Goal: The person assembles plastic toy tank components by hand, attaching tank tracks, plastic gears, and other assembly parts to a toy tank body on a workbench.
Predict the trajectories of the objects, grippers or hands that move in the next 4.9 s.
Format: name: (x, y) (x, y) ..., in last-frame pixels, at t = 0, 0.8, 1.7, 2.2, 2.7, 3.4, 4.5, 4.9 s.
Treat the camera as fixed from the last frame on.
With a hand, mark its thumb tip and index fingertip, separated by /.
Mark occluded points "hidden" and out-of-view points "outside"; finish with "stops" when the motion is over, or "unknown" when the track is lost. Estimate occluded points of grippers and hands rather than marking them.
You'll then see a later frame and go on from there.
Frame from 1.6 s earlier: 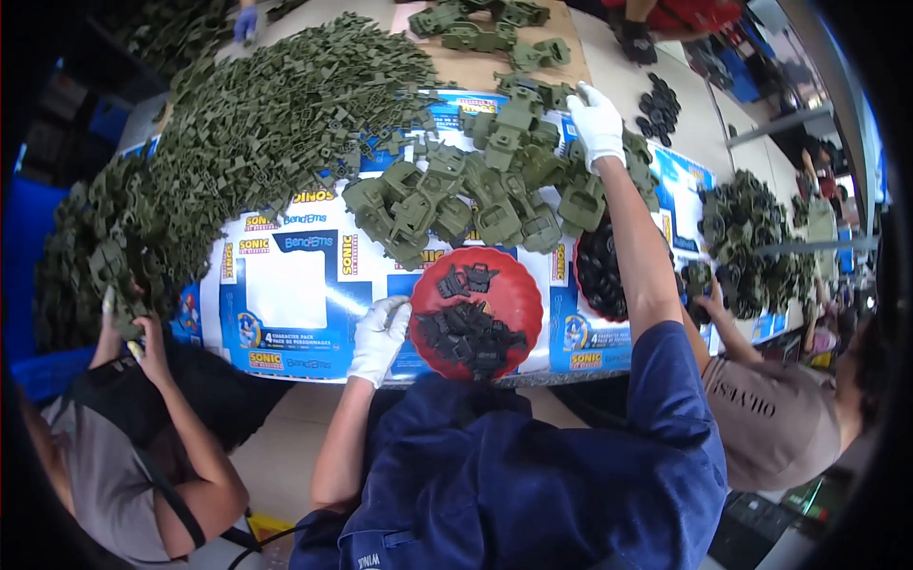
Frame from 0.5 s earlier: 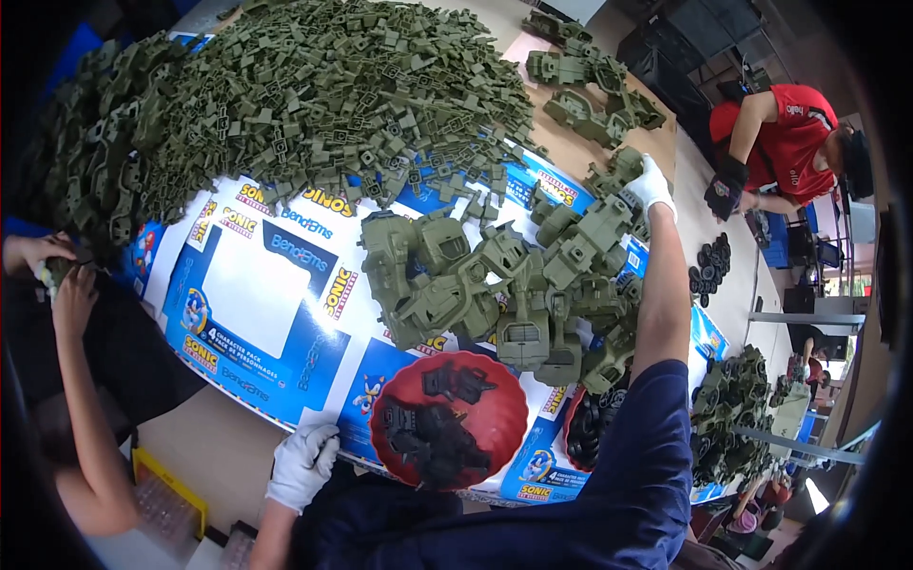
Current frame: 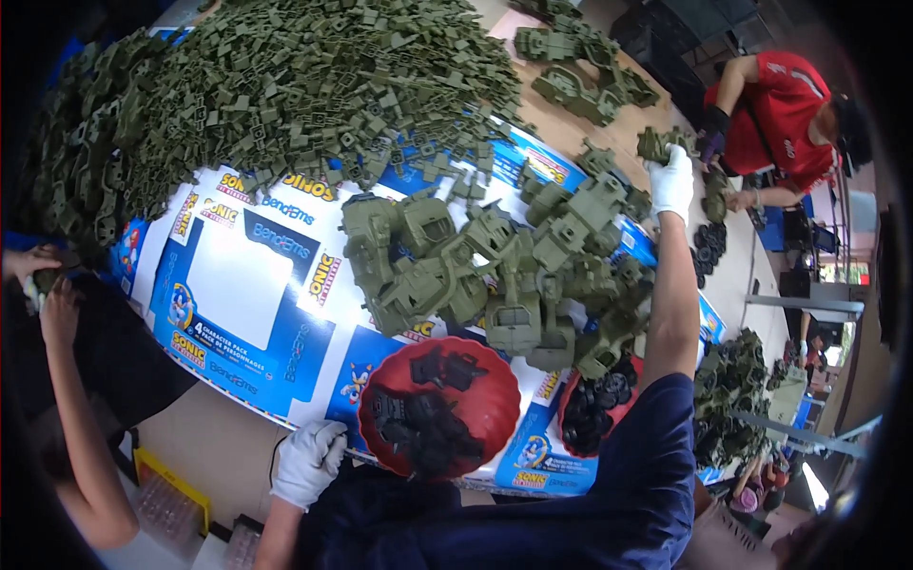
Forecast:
green toy vehicle body shell: (666, 145) (309, 445) (349, 464) (357, 468) (357, 495) (371, 492) (645, 329) hidden
green toy vehicle body shell: hidden hidden (299, 336) (299, 336) (299, 336) (299, 336) (312, 275) (307, 350)
black plastic grille part: hidden hidden (472, 444) (444, 463) (448, 427) (447, 440) hidden hidden
left hand: (343, 441)/(341, 428) (305, 450)/(329, 385) (369, 492)/(398, 402) (368, 498)/(409, 414) (391, 504)/(410, 401) (406, 486)/(424, 414) (303, 283)/(303, 260) (318, 324)/(296, 258)
right hand: (650, 162)/(668, 148) (529, 424)/(542, 396) (504, 438)/(480, 430) (449, 486)/(448, 428) (468, 453)/(458, 404) (430, 485)/(444, 422) (642, 334)/(672, 313) (462, 397)/(480, 381)

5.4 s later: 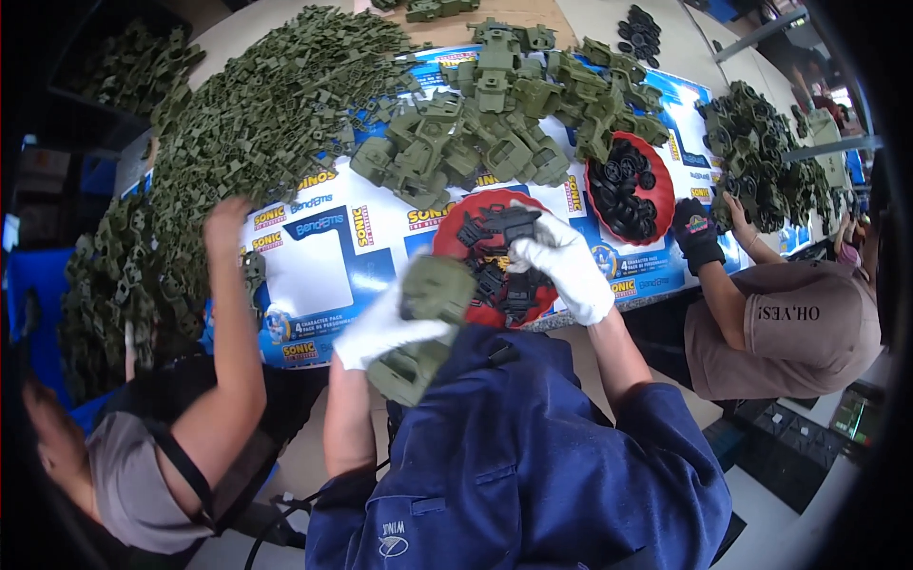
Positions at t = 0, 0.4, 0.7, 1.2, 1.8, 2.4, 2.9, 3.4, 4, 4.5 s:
green toy vehicle body shell: (424, 328) (462, 347) (459, 341) (459, 346) (485, 351) (488, 354) (566, 175) (487, 56) hidden hidden
black plastic grille part: (516, 227) (499, 268) (500, 244) (498, 248) (483, 269) (483, 281) hidden hidden hidden hidden
left hand: (447, 330)/(423, 248) (490, 350)/(481, 260) (491, 322)/(481, 248) (497, 325)/(490, 255) (501, 345)/(469, 251) (498, 315)/(465, 268) (427, 266)/(437, 251) (415, 259)/(402, 248) (433, 265)/(408, 250) (409, 266)/(394, 255)
right hand: (520, 247)/(513, 209) (529, 280)/(501, 240) (532, 260)/(500, 223) (535, 261)/(502, 232) (494, 311)/(488, 245) (495, 311)/(481, 257) (586, 122)/(590, 110) (494, 35)/(496, 11) (439, 12)/outside (448, 18)/(444, 4)

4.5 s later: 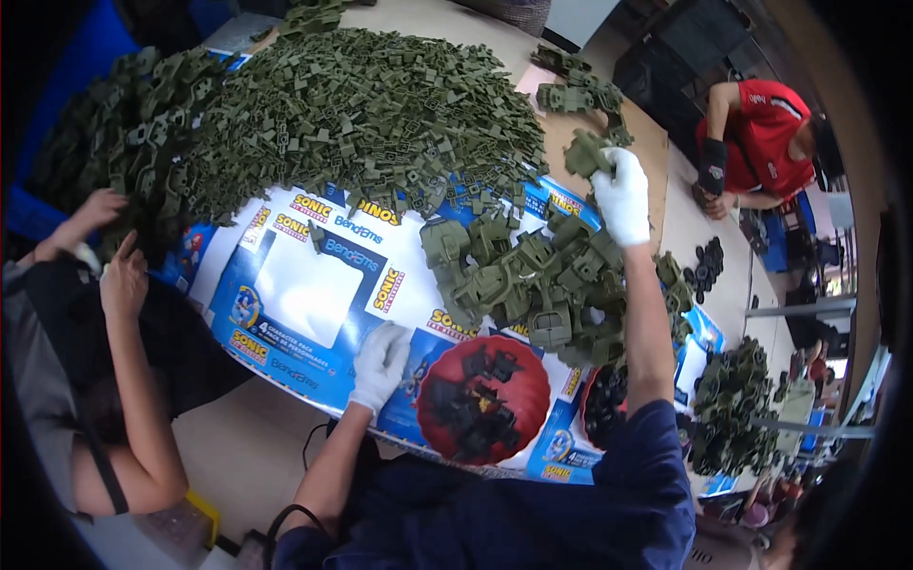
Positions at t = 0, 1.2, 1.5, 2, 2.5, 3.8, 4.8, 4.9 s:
green toy vehicle body shell: (592, 154) (365, 389) (377, 397) (406, 448) (406, 448) (452, 474) (616, 290) (622, 290)
green toy vehicle body shell: hidden (601, 374) (587, 348) (587, 348) (587, 348) (587, 348) hidden hidden
black plastic grille part: hidden hidden (481, 384) (481, 434) (502, 420) (494, 415) hidden hidden
left hand: (406, 349)/(400, 331) (374, 385)/(378, 360) (395, 400)/(395, 354) (413, 480)/(456, 417) (422, 473)/(449, 406) (472, 478)/(471, 372) (396, 358)/(392, 335) (392, 345)/(388, 320)
right hand: (602, 174)/(609, 159) (589, 350)/(631, 330) (473, 393)/(496, 371) (492, 419)/(475, 394) (498, 442)/(488, 387) (472, 469)/(511, 387) (633, 313)/(656, 300) (604, 336)/(625, 317)

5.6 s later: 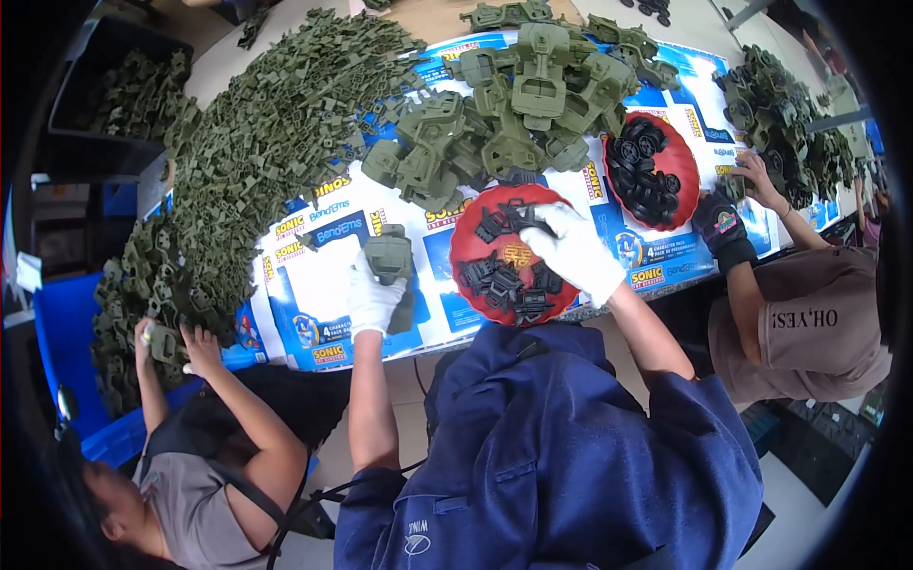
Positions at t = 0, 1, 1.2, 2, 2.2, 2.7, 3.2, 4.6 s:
green toy vehicle body shell: (391, 276) (397, 303) (415, 339) (459, 355) (464, 358) (462, 358) (462, 357) (471, 335)
black plastic grille part: (529, 219) (543, 329) (529, 260) (500, 270) (515, 260) (508, 262) stops
left hand: (404, 278)/(371, 249) (415, 307)/(386, 272) (446, 342)/(418, 282) (500, 352)/(483, 297) (507, 350)/(494, 303) (509, 340)/(504, 302) (508, 336)/(505, 301) (499, 317)/(492, 266)
right hand: (530, 235)/(528, 221) (556, 337)/(528, 306) (534, 271)/(511, 222) (531, 266)/(504, 243) (533, 273)/(507, 239) (532, 280)/(502, 241) (535, 261)/(501, 238) (503, 329)/(495, 228)

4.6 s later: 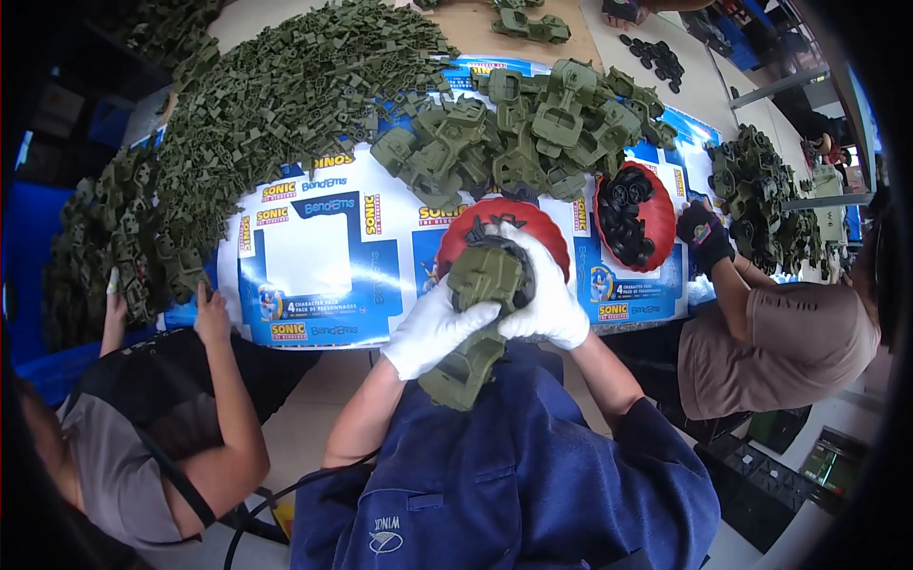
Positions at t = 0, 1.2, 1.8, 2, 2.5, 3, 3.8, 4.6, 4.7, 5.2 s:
red scalloped plastic bowl: (504, 259) (483, 266) (498, 321) (544, 378) (656, 472) (728, 463) (812, 310) (830, 226) (830, 246) (786, 350)
green toy vehicle body shell: (474, 322) (550, 101) hidden hidden hidden hidden hidden hidden hidden hidden
left hand: (499, 312)/(489, 269) (428, 259)/(412, 257) (452, 305)/(439, 285) (514, 369)/(508, 346) (664, 456)/(650, 452) (743, 447)/(735, 439) (758, 384)/(755, 377) (775, 330)/(772, 324) (775, 316)/(772, 310) (767, 241)/(770, 225)
right hand: (492, 328)/(502, 233) (527, 112)/(573, 90) (569, 357)/(564, 346) (593, 420)/(588, 409) (671, 501)/(664, 490) (721, 487)/(717, 485) (812, 323)/(811, 318) (825, 236)/(832, 226) (828, 260)/(835, 249) (800, 351)/(799, 354)

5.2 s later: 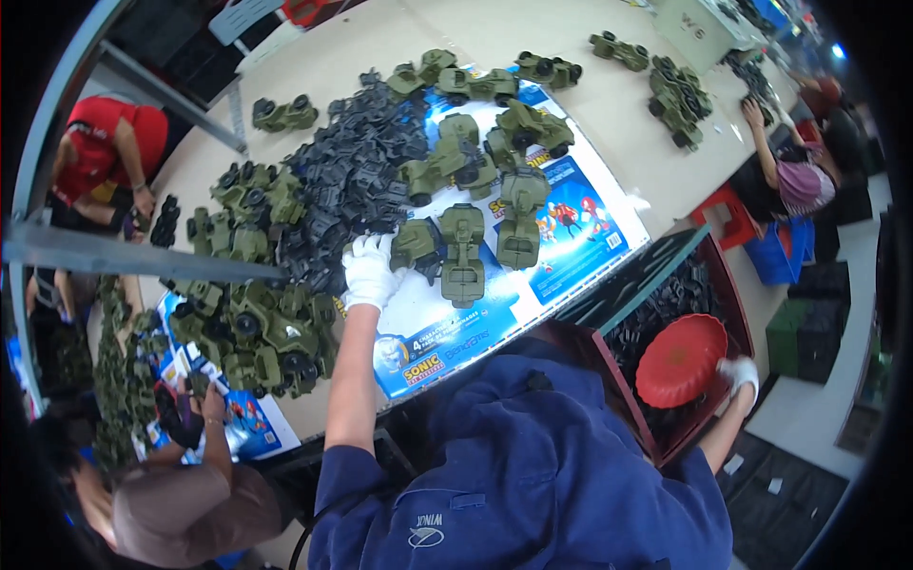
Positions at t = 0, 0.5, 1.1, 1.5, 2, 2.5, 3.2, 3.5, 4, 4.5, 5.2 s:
red scalloped plastic bowl: (682, 361) (698, 347) (698, 347) (698, 347) (698, 347) (698, 347) (698, 347) (698, 347) hidden hidden hidden
green toy truck with wheels: (414, 245) (417, 248) (409, 274) (419, 280) (430, 279) (445, 254) (463, 245) (476, 209) (579, 83) hidden hidden
green toy truck with wheels: (461, 254) (461, 254) (461, 254) (461, 254) (461, 254) (461, 254) (461, 254) (478, 178) (558, 70) hidden hidden
green toy truck with wheels: (521, 218) (519, 226) (533, 198) (527, 148) (523, 121) (591, 84) (643, 103) (643, 103) hidden hidden hidden
green toy truck with wheels: (445, 171) (445, 171) (445, 171) (445, 171) (493, 162) (563, 112) (574, 125) (574, 125) hidden hidden hidden
green toy truck with wheels: (478, 85) (478, 85) (478, 85) (478, 85) (478, 85) (478, 85) (566, 46) (599, 61) hidden hidden hidden
green toy truck with wheels: (535, 128) (535, 128) (554, 135) (611, 98) hidden hidden hidden hidden hidden hidden hidden
green toy truck with wheels: (548, 68) (548, 68) (548, 68) (548, 68) (548, 68) (548, 68) (598, 33) (616, 30) hidden hidden hidden
green toy truck with wheels: hidden hidden hidden hidden hidden hidden hidden hidden hidden (302, 333) (414, 258)
left hand: (398, 269)/(384, 240) (402, 269)/(387, 250) (414, 280)/(385, 274) (425, 282)/(395, 283) (434, 282)/(415, 279) (443, 256)/(436, 251) (456, 252)/(446, 257) (465, 221)/(462, 229) (541, 182)/(530, 186) (295, 323)/(260, 344) (396, 307)/(373, 292)
right hand: (722, 349)/(730, 346) (508, 252)/(524, 233) (522, 168)/(524, 114) (516, 150)/(522, 101) (531, 172)/(520, 121) (602, 91)/(601, 70) (555, 63)/(560, 49) (504, 189)/(497, 181) (564, 132)/(561, 102) (508, 135)/(499, 119) (443, 269)/(426, 258)

